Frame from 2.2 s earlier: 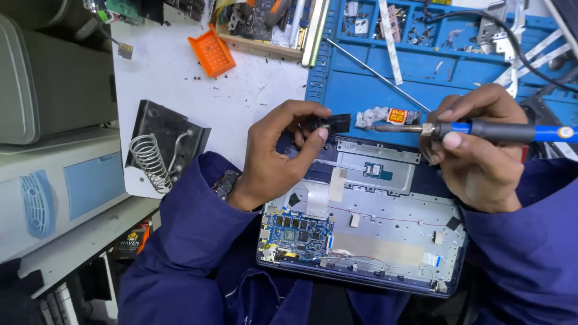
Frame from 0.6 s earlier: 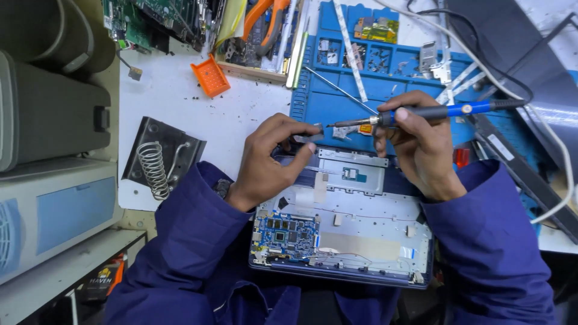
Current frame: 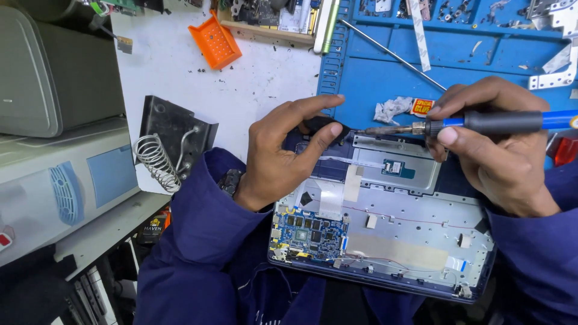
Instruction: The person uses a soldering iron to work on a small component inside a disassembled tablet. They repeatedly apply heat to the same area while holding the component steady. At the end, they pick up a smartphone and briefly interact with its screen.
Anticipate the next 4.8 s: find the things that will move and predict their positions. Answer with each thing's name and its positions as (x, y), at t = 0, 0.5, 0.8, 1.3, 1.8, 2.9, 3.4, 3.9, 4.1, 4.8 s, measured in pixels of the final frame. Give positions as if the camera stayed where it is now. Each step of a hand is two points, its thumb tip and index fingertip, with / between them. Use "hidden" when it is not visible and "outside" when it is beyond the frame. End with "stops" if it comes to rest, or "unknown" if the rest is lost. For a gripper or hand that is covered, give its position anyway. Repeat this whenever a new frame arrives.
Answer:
blue and black soldering iron: (474, 124) (471, 122) (461, 127) (459, 128) (460, 131) (454, 134) (458, 134) (456, 136) (454, 136) (451, 140)
left hand: (336, 131)/(335, 102) (343, 139)/(341, 111) (340, 137)/(339, 110) (336, 137)/(337, 110) (336, 135)/(338, 110) (333, 137)/(338, 111) (334, 137)/(339, 114) stops
right hand: (440, 128)/(440, 114) (437, 123)/(444, 113) (428, 130)/(433, 117) (425, 135)/(432, 117) (428, 137)/(431, 120) (424, 144)/(424, 126) (428, 142)/(431, 124) (425, 145)/(427, 126) (424, 145)/(426, 126) (423, 149)/(422, 131)

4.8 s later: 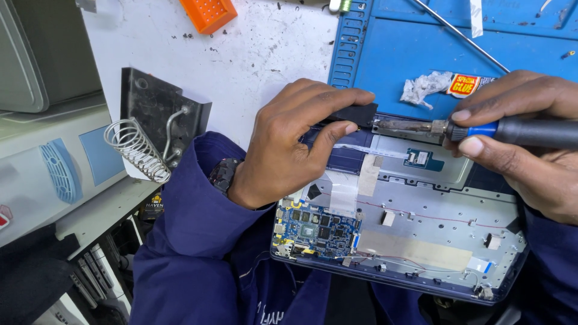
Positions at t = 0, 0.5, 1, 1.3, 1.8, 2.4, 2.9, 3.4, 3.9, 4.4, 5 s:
blue and black soldering iron: (507, 130) (504, 133) (503, 134) (504, 134) (502, 135) (501, 137) (501, 137) (518, 124) (505, 127) (499, 127) (495, 142)
right hand: (465, 140)/(466, 117) (463, 143)/(464, 117) (461, 145)/(462, 119) (463, 144)/(462, 120) (463, 147)/(462, 120) (461, 146)/(458, 122) (461, 146)/(457, 122) (473, 132)/(484, 108) (460, 137)/(472, 112) (457, 133)/(466, 110) (453, 150)/(459, 123)

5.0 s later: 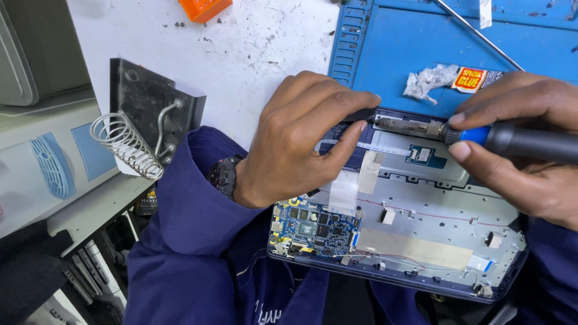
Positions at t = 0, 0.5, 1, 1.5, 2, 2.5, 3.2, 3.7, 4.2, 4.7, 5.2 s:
blue and black soldering iron: (499, 139) (501, 157) (475, 204) (438, 221) (500, 182) (508, 156) (504, 155) (501, 160) stops
left hand: (362, 119)/(374, 103) (359, 118)/(370, 98) (351, 108)/(365, 93) (341, 103)/(360, 96) (345, 109)/(365, 97) (348, 110)/(364, 97) stops
right hand: (456, 147)/(462, 118) (453, 161)/(457, 132) (428, 185)/(430, 160) (396, 184)/(407, 185) (457, 169)/(473, 148) (459, 151)/(469, 130) (456, 153)/(473, 129) (452, 156)/(464, 133) stops

